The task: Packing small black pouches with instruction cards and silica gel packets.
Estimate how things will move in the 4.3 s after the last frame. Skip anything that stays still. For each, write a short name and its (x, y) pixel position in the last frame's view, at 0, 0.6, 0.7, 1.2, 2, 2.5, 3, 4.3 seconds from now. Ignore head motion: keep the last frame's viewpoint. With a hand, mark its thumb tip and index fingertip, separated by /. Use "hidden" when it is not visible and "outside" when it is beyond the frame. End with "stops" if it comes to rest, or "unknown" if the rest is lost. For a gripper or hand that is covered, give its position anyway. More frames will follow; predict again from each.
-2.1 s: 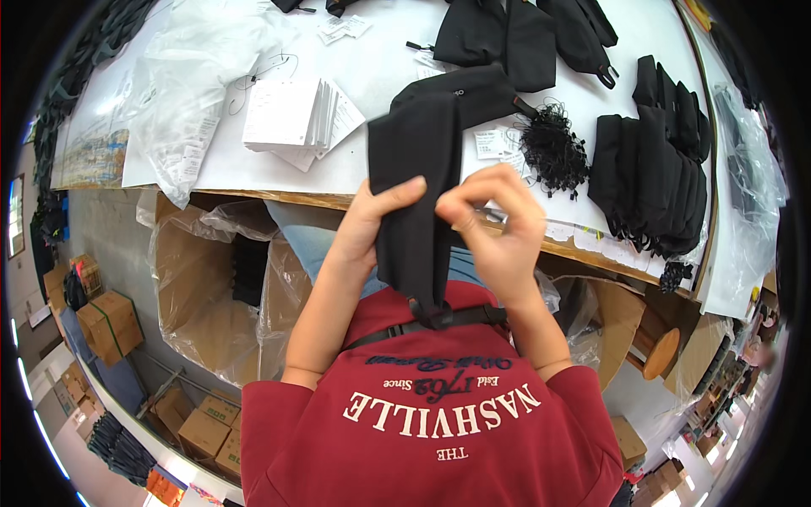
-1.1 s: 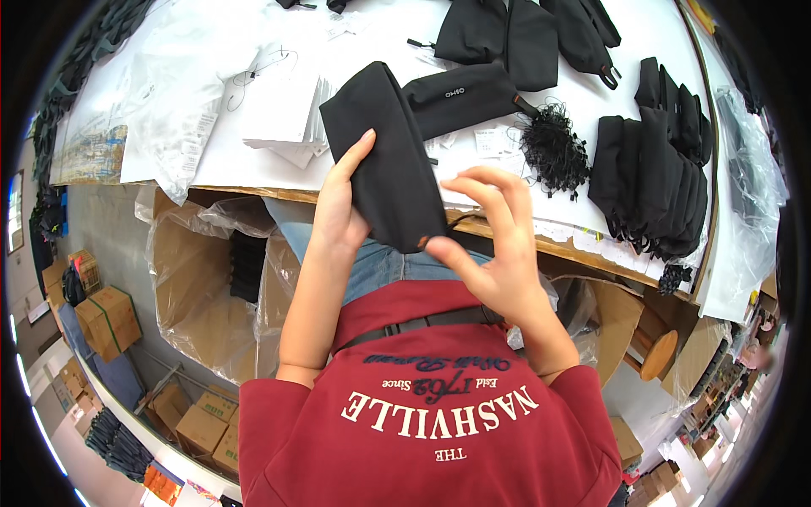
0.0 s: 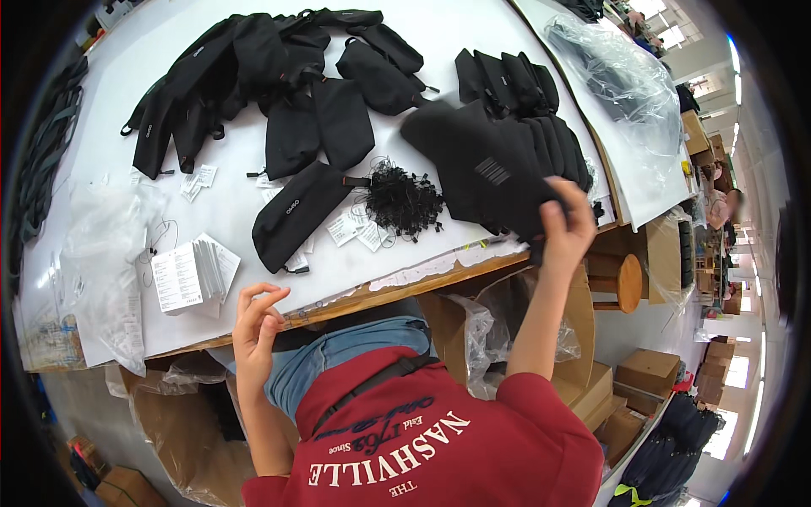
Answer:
black zippered pouch: (479, 167) (510, 148) stops
folded black and white instruction card: (176, 278) (176, 278) (176, 278) (176, 278) (175, 281) (252, 308) (291, 311) (326, 340)
black tag string: hidden hidden hidden (414, 228) (380, 215) (364, 252) (338, 296) (330, 311)
left hand: (274, 314)/(284, 294) (286, 309)/(297, 299) (289, 306)/(299, 298) (157, 292)/(139, 285) (172, 296)/(165, 299) (240, 308)/(231, 291) (322, 322)/(276, 289) (320, 315)/(326, 315)
right hand: (535, 201)/(546, 180) (523, 191)/(527, 156) (522, 194)/(528, 157) (411, 231)/(424, 232) (385, 208)/(387, 209) (367, 249)/(371, 234) (350, 292)/(350, 285) (337, 311)/(340, 304)

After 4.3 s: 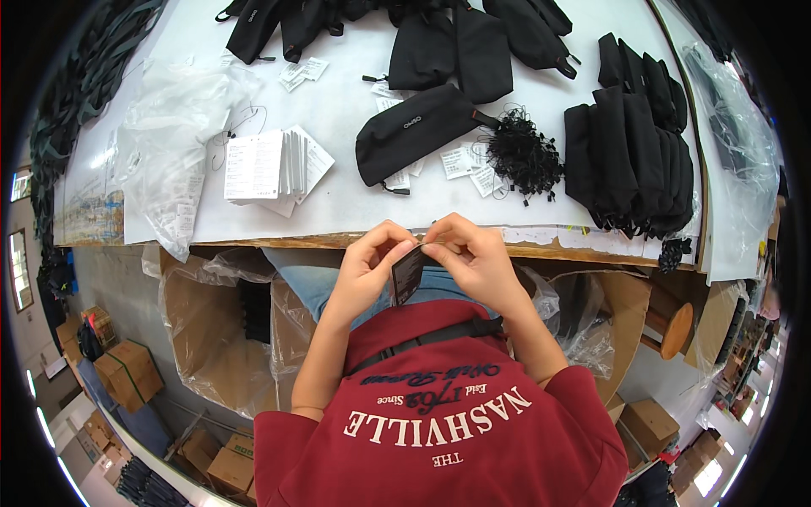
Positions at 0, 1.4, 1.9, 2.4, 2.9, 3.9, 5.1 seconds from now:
black zippered pouch: (413, 132) (397, 166) (390, 181) (390, 189) (387, 193) (383, 198) (392, 227)
folded black and white instruction card: (407, 274) (477, 206) (446, 229) (432, 255) (418, 284) (437, 277) hidden
black tag string: (421, 245) (468, 225) (428, 243) (415, 247) (433, 259) (419, 265) hidden
left hand: (408, 245)/(414, 247) (442, 219)/(424, 216) (417, 250)/(421, 234) (385, 239)/(387, 234) (407, 256)/(405, 251) (424, 298)/(416, 300) (387, 246)/(397, 232)
right hand: (428, 247)/(434, 241) (484, 219)/(482, 217) (433, 259)/(433, 249) (443, 255)/(441, 244) (454, 259)/(446, 239) (419, 254)/(418, 237) (430, 237)/(426, 223)

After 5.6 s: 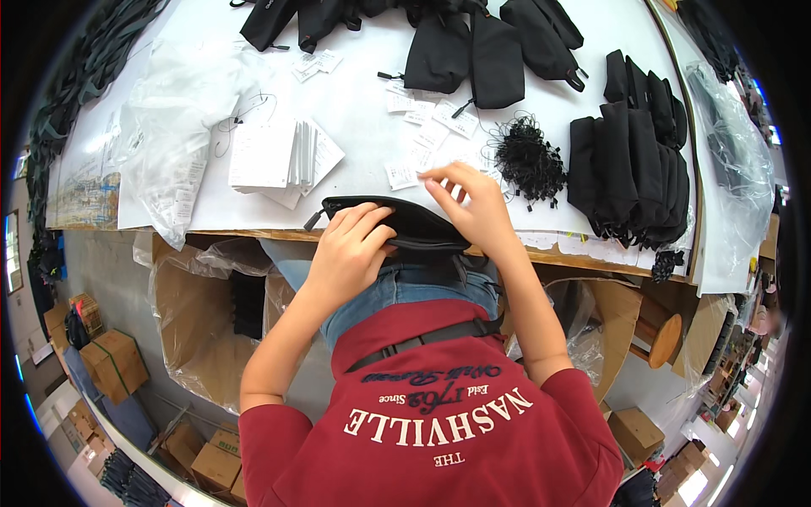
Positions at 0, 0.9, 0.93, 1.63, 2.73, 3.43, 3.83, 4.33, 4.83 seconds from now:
black zippered pouch: (399, 224) (382, 209) (381, 208) (381, 209) (384, 218) (384, 221) (381, 213) (377, 218) (388, 219)
folded black and white instruction card: hidden (441, 251) (441, 251) (444, 263) (532, 137) (486, 119) (391, 203) hidden hidden
black tag string: hidden hidden hidden (445, 232) (488, 191) (481, 182) hidden hidden hidden
left hand: (385, 249)/(389, 236) (379, 248)/(377, 234) (378, 245)/(375, 232) (380, 227)/(372, 218) (389, 242)/(383, 217) (393, 249)/(391, 232) (397, 236)/(375, 201) (400, 239)/(395, 220) (403, 237)/(399, 222)
right hand: (428, 190)/(424, 182) (465, 246)/(480, 187) (460, 255)/(472, 194) (425, 285)/(434, 265) (540, 146)/(518, 149) (476, 133)/(475, 130) (418, 211)/(424, 203) (421, 226)/(413, 209) (454, 206)/(450, 194)

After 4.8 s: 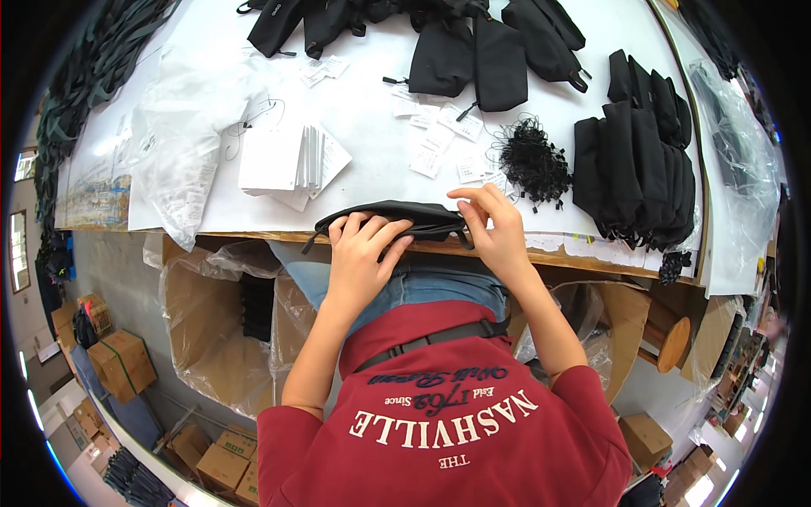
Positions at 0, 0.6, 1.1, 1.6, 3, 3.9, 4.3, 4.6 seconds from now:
black zippered pouch: (394, 222) (394, 220) (397, 202) (397, 221) (373, 213) (424, 225) (438, 239) (474, 234)
left hand: (409, 239)/(405, 224) (399, 231)/(389, 218) (386, 238)/(339, 214) (407, 236)/(414, 216) (355, 193)/(382, 196) (371, 232)/(334, 181) (378, 237)/(373, 217) (374, 241)/(375, 207)
right hand: (459, 208)/(455, 197) (448, 226)/(447, 208) (468, 220)/(473, 212) (467, 232)/(453, 217) (414, 291)/(419, 281) (471, 250)/(475, 195) (498, 249)/(496, 223) (538, 249)/(539, 225)

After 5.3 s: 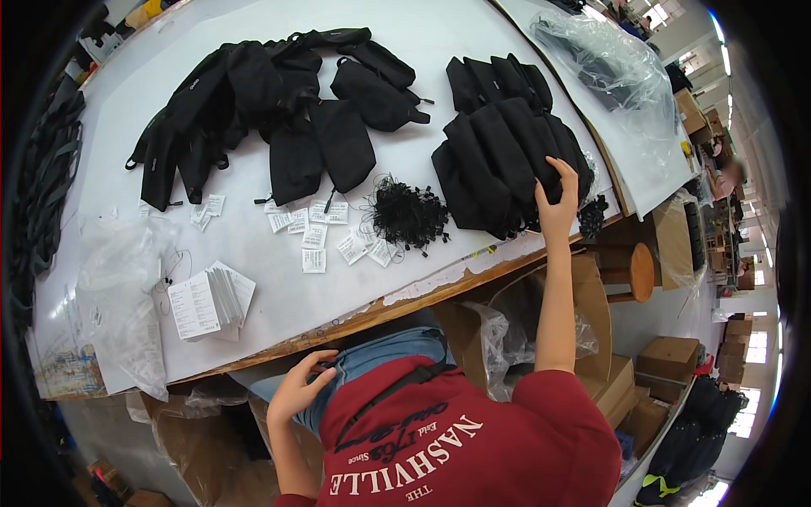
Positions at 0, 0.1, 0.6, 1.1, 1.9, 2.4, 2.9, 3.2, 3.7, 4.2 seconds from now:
folded black and white instruction card: (193, 307) (193, 307) (193, 307) (193, 307) (193, 307) (193, 307) (186, 309) (209, 334) (274, 329) (314, 338)
black tag string: hidden hidden hidden (386, 218) (380, 213) (369, 265) (365, 273) (356, 250) (343, 234) (327, 304)
left hand: (334, 372)/(335, 353) (334, 371)/(335, 352) (324, 363)/(323, 350) (329, 366)/(329, 357) (325, 370)/(322, 355) (194, 312)/(161, 306) (188, 314)/(164, 315) (208, 336)/(184, 327) (301, 335)/(259, 308) (321, 325)/(288, 300)
right hand: (538, 178)/(549, 160) (542, 179)/(553, 162) (446, 231)/(443, 224) (389, 221)/(393, 215) (384, 199)/(390, 203) (375, 260)/(385, 255) (374, 279)/(376, 270) (367, 243)/(374, 235) (347, 233)/(355, 233) (330, 305)/(326, 290)

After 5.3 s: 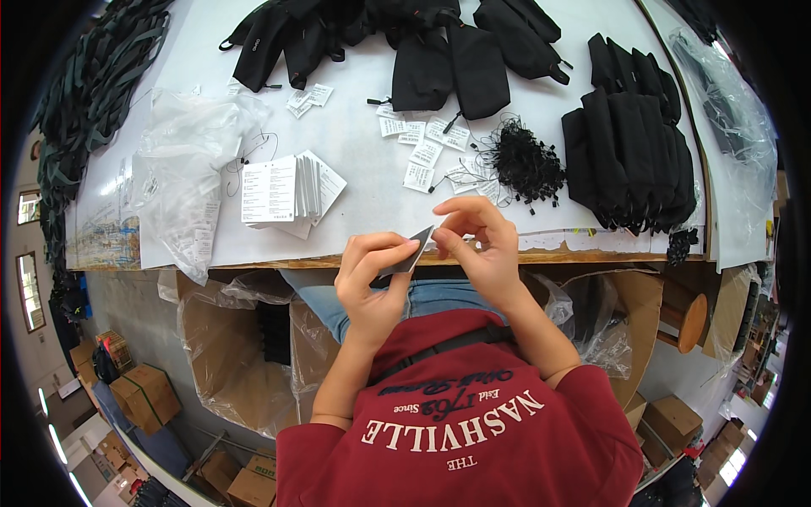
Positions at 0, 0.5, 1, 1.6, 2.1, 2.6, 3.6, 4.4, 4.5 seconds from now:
black zippered pouch: (422, 75) (422, 75) (422, 75) (422, 75) (422, 75) (422, 75) (418, 53) (406, 158) (403, 158)
folded black and white instruction card: (405, 253) (416, 259) (409, 256) (408, 251) (404, 250) (417, 263) (453, 244) (463, 273) (467, 280)
black tag string: (436, 228) (441, 246) (431, 237) (429, 235) (434, 234) (425, 245) (471, 231) (473, 271) (480, 276)
left hand: (413, 254)/(412, 242) (416, 264)/(415, 251) (406, 262)/(407, 248) (402, 259)/(409, 244) (405, 259)/(413, 242) (405, 260)/(407, 251) (401, 79)/(390, 62) (431, 209)/(449, 191) (439, 226)/(462, 211)
right hand: (434, 236)/(439, 217) (436, 256)/(438, 239) (428, 248)/(430, 231) (427, 241)/(426, 239) (434, 238)/(436, 233) (435, 245)/(434, 236) (469, 236)/(466, 236) (477, 277)/(475, 277) (484, 272)/(482, 274)

